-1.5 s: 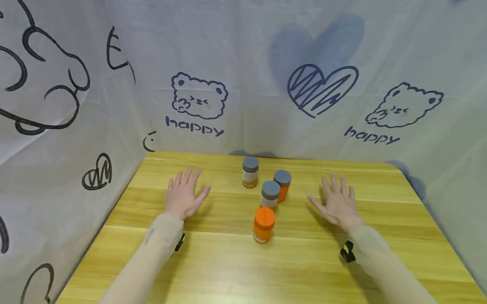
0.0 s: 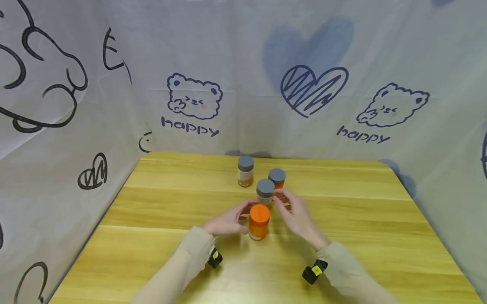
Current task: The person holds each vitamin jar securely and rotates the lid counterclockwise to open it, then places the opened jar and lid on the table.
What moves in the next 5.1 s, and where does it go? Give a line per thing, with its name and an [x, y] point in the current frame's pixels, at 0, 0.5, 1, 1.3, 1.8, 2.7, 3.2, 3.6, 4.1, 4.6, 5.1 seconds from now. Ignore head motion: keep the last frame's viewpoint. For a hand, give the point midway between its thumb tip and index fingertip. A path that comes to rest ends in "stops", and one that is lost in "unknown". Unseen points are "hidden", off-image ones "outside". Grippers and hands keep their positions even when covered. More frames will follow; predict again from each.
orange vitamin jar: [258, 229] [258, 228] [258, 228] [258, 227] [258, 224] [251, 216] [252, 217] [254, 218] [254, 223] [255, 225] [255, 226]
left hand: [253, 212] [260, 218] [262, 220] [263, 221] [263, 219] [257, 212] [255, 213] [256, 213] [255, 217] [256, 222] [256, 223]
right hand: [270, 193] [267, 196] [267, 198] [266, 198] [267, 196] [266, 196] [263, 197] [262, 199] [259, 206] [258, 208] [258, 210]

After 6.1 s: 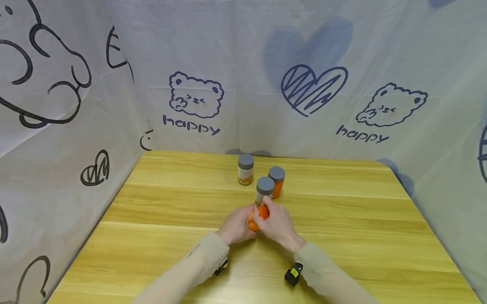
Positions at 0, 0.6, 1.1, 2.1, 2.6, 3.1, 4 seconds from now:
right hand: [257, 209] [256, 211] [253, 211] [255, 217] [255, 215] [256, 215] [259, 198]

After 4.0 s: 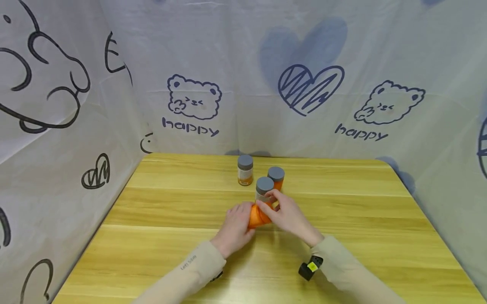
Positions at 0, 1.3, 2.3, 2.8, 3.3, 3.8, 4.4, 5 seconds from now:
right hand: [258, 198] [256, 206] [254, 213] [254, 216] [255, 217] [252, 210] [262, 204] [261, 208]

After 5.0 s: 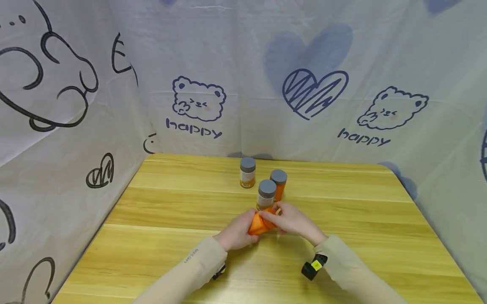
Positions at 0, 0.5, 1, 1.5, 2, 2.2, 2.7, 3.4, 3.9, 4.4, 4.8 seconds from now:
right hand: [263, 210] [263, 212] [262, 213] [261, 214] [261, 216] [262, 217] [262, 217] [259, 209] [266, 200] [263, 208] [260, 211]

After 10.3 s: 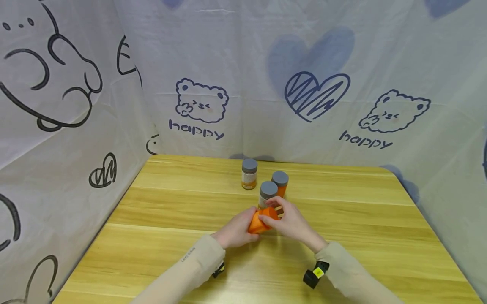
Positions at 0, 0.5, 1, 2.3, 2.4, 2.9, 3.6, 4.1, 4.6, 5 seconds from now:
orange vitamin jar: [256, 224] [255, 224] [255, 224] [250, 220] [249, 220] [244, 217] [235, 212] [224, 207] [215, 201] [208, 197]
orange jar lid: [269, 216] [269, 216] [269, 216] [270, 213] [269, 213] [265, 212] [259, 212] [251, 211] [242, 210] [236, 207]
left hand: [258, 222] [257, 223] [256, 223] [249, 221] [248, 221] [244, 218] [235, 213] [226, 207] [218, 203] [212, 197]
right hand: [261, 207] [261, 213] [262, 214] [261, 210] [261, 210] [258, 210] [251, 210] [243, 210] [236, 206] [231, 203]

